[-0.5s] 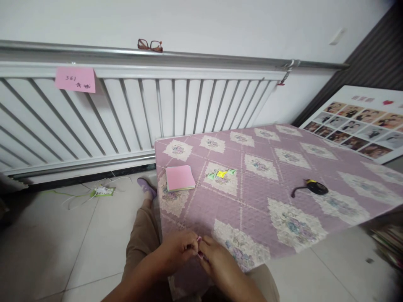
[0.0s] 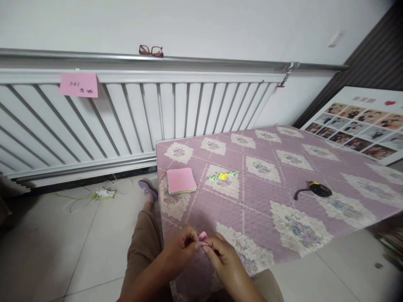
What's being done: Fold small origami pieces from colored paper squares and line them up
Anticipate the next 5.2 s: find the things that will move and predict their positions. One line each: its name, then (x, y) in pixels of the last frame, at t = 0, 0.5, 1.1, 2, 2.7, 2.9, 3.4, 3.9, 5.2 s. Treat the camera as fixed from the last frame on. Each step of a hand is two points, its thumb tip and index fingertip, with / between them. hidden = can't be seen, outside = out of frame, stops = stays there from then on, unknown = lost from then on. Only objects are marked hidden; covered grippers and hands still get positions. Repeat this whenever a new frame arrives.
pink origami boat: (202, 239) (204, 235) (203, 238) (203, 242) (192, 254) stops
left hand: (201, 243)/(196, 246) (208, 239)/(204, 232) (206, 242)/(204, 246) (201, 251)/(198, 259) (188, 249)/(188, 253) (186, 253)/(188, 254) (184, 252)/(186, 252) (185, 250)/(187, 248) (187, 251)/(188, 250)
right hand: (203, 243)/(201, 249) (207, 234)/(212, 243) (205, 231)/(205, 239) (205, 230)/(206, 242) (195, 249)/(197, 256) (195, 251)/(195, 255) stops

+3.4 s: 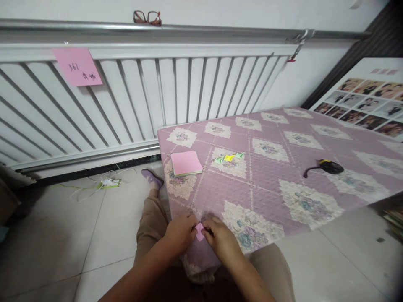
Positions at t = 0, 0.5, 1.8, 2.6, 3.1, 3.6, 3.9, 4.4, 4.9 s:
left hand: (194, 229)/(196, 229) (196, 227)/(197, 226) (197, 227)/(199, 227) (199, 229)/(197, 232) (197, 229)/(197, 234) (194, 232)/(195, 236) (194, 234)/(195, 236) (193, 235)/(194, 237) (195, 238)/(200, 232)

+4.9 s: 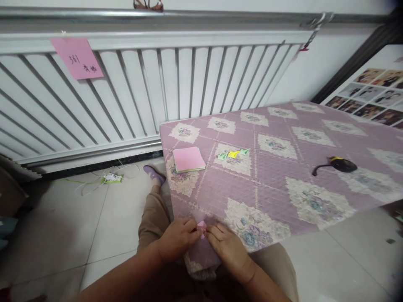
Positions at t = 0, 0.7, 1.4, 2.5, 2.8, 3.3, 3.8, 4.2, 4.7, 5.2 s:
left hand: (197, 235)/(203, 230) (196, 239)/(203, 231) (196, 238)/(201, 232) (192, 235)/(196, 231) (198, 233)/(196, 229) (200, 226)/(200, 228) (200, 228)/(201, 231) (199, 226)/(198, 226) (200, 240)/(202, 235) (199, 235)/(199, 237)

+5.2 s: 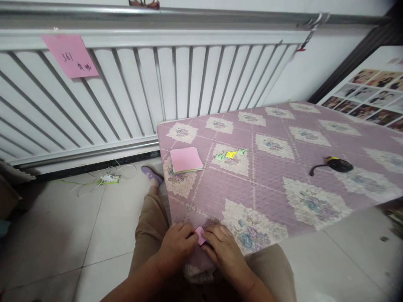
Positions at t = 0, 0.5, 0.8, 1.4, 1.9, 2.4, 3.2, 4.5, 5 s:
left hand: (196, 238)/(196, 239) (198, 237)/(197, 240) (197, 235)/(196, 240) (197, 231)/(194, 236) (197, 227)/(192, 234) (198, 227)/(193, 233) (196, 227)/(192, 229) unknown
right hand: (204, 243)/(199, 233) (203, 242)/(197, 233) (203, 238)/(198, 235) (204, 232)/(206, 238) (204, 227)/(208, 237) stops

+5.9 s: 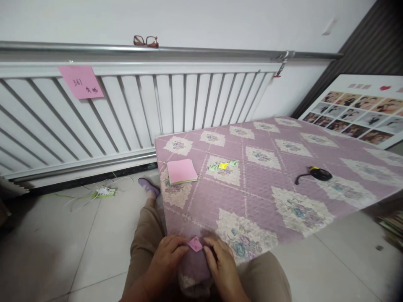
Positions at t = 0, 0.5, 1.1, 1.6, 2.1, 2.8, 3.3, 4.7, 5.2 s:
pink origami boat: (195, 244) (195, 246) (198, 246) (202, 239) (201, 244) (198, 242) (201, 241) (212, 220) (222, 198)
left hand: (181, 253)/(189, 249) (189, 245)/(190, 246) (193, 243)/(194, 248) (189, 237)/(191, 240) (188, 244)/(193, 245) (189, 243)/(196, 242) (191, 246)/(199, 238) (203, 221)/(207, 221) (214, 200)/(217, 200)
right hand: (207, 246)/(201, 242) (200, 244)/(197, 245) (201, 244)/(200, 252) (211, 239)/(210, 244) (212, 245)/(207, 242) (203, 242)/(198, 241) (215, 243)/(207, 234) (237, 219)/(232, 219) (240, 210)/(236, 207)

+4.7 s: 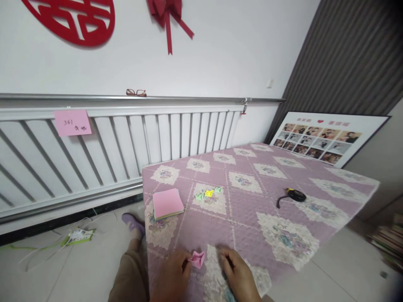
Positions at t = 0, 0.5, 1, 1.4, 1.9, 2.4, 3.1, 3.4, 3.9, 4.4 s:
pink origami boat: (198, 259) (207, 230) (213, 218) (213, 217) (214, 213) (213, 216) (213, 216) (214, 214) (215, 211) (223, 191)
light green origami boat: (218, 190) (218, 190) (218, 190) (218, 190) (218, 190) (221, 190) (230, 186) stops
left hand: (187, 262)/(192, 261) (200, 233)/(203, 233) (207, 221)/(209, 219) (208, 219)/(210, 218) (209, 215)/(211, 215) (206, 218)/(210, 217) (206, 218)/(209, 218) (208, 215)/(210, 215) stops
right hand: (222, 254)/(218, 255) (225, 242)/(221, 239) (224, 217)/(220, 213) (220, 213)/(215, 209) (230, 196)/(226, 194) (225, 190)/(221, 188) (233, 185)/(229, 186) (237, 184)/(234, 182) (221, 208)/(216, 209) (228, 189)/(227, 192)

